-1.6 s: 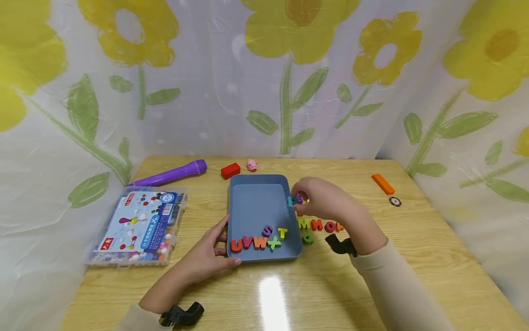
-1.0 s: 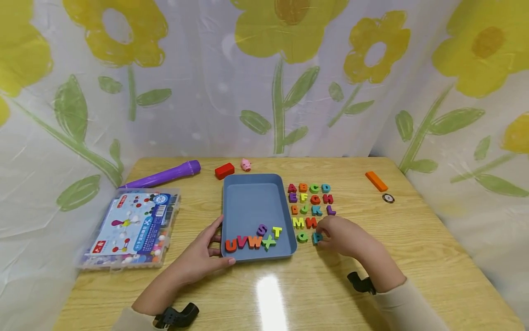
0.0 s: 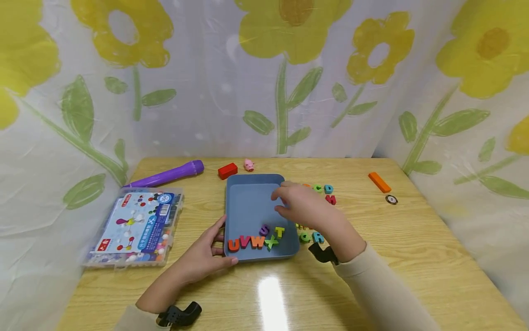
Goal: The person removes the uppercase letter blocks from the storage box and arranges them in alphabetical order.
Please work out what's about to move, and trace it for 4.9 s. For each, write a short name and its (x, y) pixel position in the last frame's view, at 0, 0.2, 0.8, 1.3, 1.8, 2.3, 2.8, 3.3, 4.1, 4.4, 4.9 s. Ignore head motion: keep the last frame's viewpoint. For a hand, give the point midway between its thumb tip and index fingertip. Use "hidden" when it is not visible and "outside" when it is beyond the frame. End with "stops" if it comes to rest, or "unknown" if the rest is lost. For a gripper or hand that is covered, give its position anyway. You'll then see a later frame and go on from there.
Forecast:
purple letter S block: (264, 231) (264, 231) (263, 227) (262, 223) (320, 216) (332, 236) stops
yellow letter T block: (279, 232) (279, 232) (279, 232) (279, 232) (279, 232) (279, 232) (279, 232) (280, 231) (284, 221) (332, 209) (346, 238)
right hand: (268, 207) (259, 218) (259, 229) (258, 225) (312, 220) (324, 238) (316, 230) (274, 232) (280, 223) (317, 211) (338, 238)

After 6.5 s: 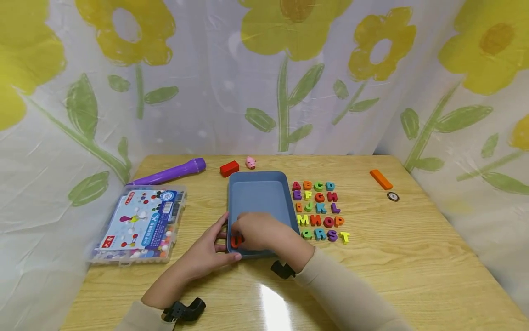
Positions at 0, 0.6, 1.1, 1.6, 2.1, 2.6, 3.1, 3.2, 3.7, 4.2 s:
orange-red letter U block: (236, 242) (298, 227) (313, 250) stops
crimson letter V block: (247, 238) (247, 238) (247, 238) (247, 238) (247, 236) (247, 236) (290, 216) (307, 218) (324, 245) (323, 249)
right hand: (233, 243) (292, 230) (306, 250) (299, 239) (243, 234) (242, 240) (282, 222) (297, 223) (317, 247) (307, 236)

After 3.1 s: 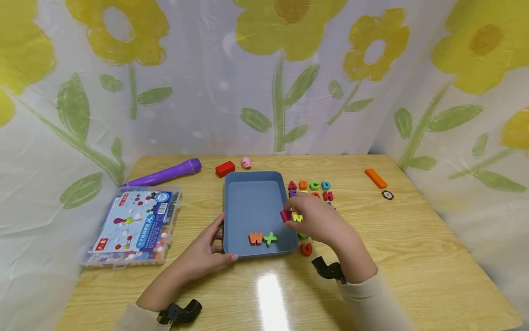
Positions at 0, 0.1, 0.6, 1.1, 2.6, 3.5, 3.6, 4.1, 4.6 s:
crimson letter V block: (286, 216) (303, 218) (320, 244) stops
orange letter W block: (255, 238) (255, 238) (255, 238) (255, 238) (334, 239) hidden hidden hidden hidden
right hand: (278, 222) (293, 223) (313, 246) (303, 235) (328, 240) (305, 233) (293, 230) (265, 235) (266, 233)

